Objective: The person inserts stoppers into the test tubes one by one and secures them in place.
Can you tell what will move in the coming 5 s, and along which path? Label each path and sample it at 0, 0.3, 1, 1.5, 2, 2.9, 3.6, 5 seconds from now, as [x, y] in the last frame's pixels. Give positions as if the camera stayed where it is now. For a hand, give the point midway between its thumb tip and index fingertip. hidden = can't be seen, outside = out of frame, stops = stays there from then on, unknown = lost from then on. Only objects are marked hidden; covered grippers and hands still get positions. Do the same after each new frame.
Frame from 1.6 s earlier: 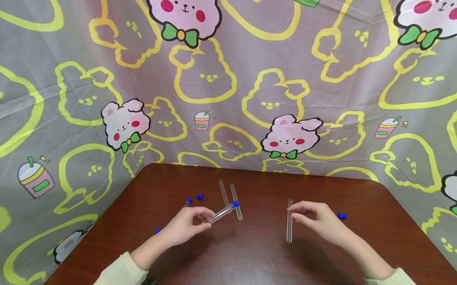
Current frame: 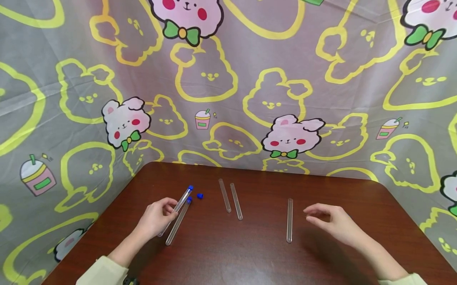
blue stopper: [159, 230] [159, 230] [159, 230] [159, 230] [159, 230] [159, 230] hidden [159, 220]
left hand: [176, 209] [173, 212] [175, 216] [175, 217] [175, 217] [167, 221] [165, 226] [162, 222]
right hand: [305, 217] [309, 218] [305, 218] [304, 219] [300, 217] [293, 215] stops

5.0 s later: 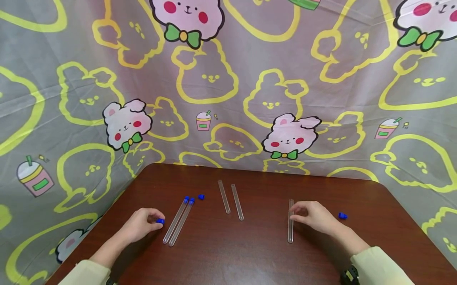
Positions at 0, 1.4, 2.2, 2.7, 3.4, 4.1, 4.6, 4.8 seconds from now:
clear test tube: [291, 220] [289, 220] [286, 216] [287, 217] [290, 210] [293, 206] [289, 209] [286, 208]
blue stopper: [160, 221] [192, 211] [219, 211] [225, 207] [230, 204] [234, 199] [239, 198] [239, 198]
left hand: [163, 224] [195, 214] [221, 214] [228, 210] [232, 206] [236, 201] [238, 199] [239, 199]

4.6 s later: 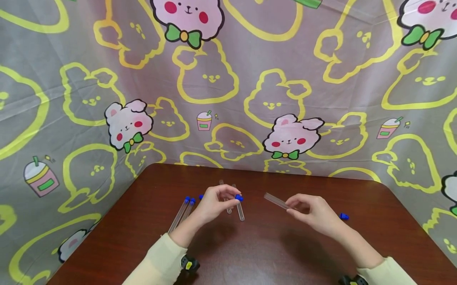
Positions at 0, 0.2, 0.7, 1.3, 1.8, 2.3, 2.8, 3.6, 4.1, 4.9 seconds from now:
clear test tube: [289, 209] [286, 209] [279, 215] [274, 216] [274, 217] [273, 218] [272, 218] [271, 221] [271, 221] [285, 220]
blue stopper: [239, 198] [239, 198] [243, 202] [245, 204] [246, 207] [247, 206] [246, 205] [247, 207] [247, 207] [263, 203]
left hand: [239, 199] [239, 199] [243, 203] [245, 205] [246, 207] [247, 207] [247, 207] [247, 208] [242, 208] [228, 216]
right hand: [287, 210] [284, 211] [276, 218] [271, 218] [270, 219] [270, 219] [269, 220] [268, 222] [269, 223] [283, 222]

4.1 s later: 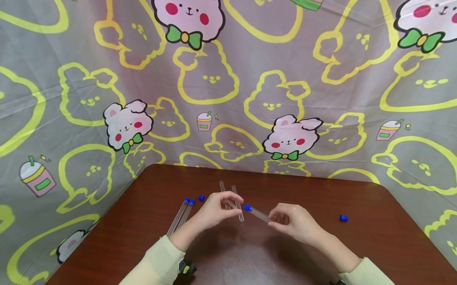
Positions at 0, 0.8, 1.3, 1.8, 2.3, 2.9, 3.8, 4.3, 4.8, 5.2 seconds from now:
clear test tube: [271, 221] [289, 221] [302, 219] [302, 219] [306, 222] [307, 225] [306, 225] [303, 226] [303, 223] [303, 223]
blue stopper: [248, 207] [263, 204] [273, 198] [277, 198] [284, 199] [291, 202] stops
left hand: [242, 208] [228, 217] [222, 223] [213, 226] [210, 227] [206, 222] [203, 213] [201, 206] [202, 202] [202, 201]
right hand: [269, 223] [284, 222] [291, 217] [293, 218] [297, 219] [300, 222] [299, 221] [299, 219] [295, 216] [291, 215]

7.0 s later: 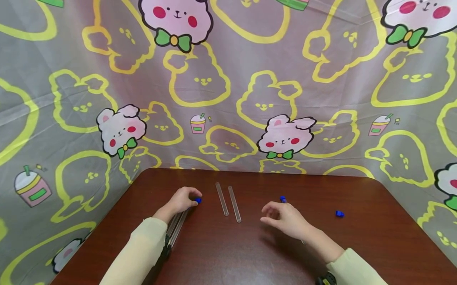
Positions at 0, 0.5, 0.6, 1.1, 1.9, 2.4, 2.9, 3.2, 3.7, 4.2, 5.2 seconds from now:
blue stopper: [198, 200] [198, 200] [198, 200] [198, 196] [194, 199] [193, 203] [190, 206] [189, 209] [188, 212] [189, 214] [192, 216]
left hand: [199, 202] [200, 202] [200, 202] [200, 197] [196, 201] [194, 204] [192, 208] [191, 210] [191, 214] [192, 215] [194, 217]
right hand: [261, 217] [256, 214] [255, 214] [249, 213] [243, 208] [242, 202] [239, 200] [237, 201] [234, 203] [235, 205] [238, 204]

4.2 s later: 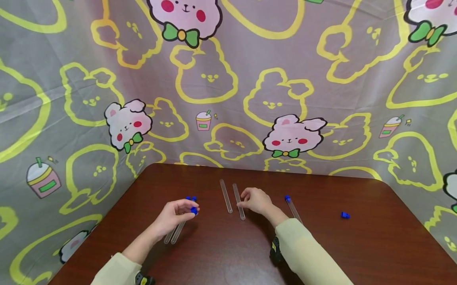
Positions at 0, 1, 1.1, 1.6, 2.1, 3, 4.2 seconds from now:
blue stopper: [194, 211] [197, 213] [198, 213] [201, 215] [203, 217] [207, 209] [232, 194]
clear test tube: [239, 202] [242, 200] [243, 199] [246, 192] [251, 193] [268, 196] [275, 213]
left hand: [197, 212] [199, 214] [200, 215] [201, 217] [203, 219] [208, 210] [231, 195]
right hand: [239, 203] [242, 203] [243, 201] [245, 194] [251, 196] [269, 201] [277, 218]

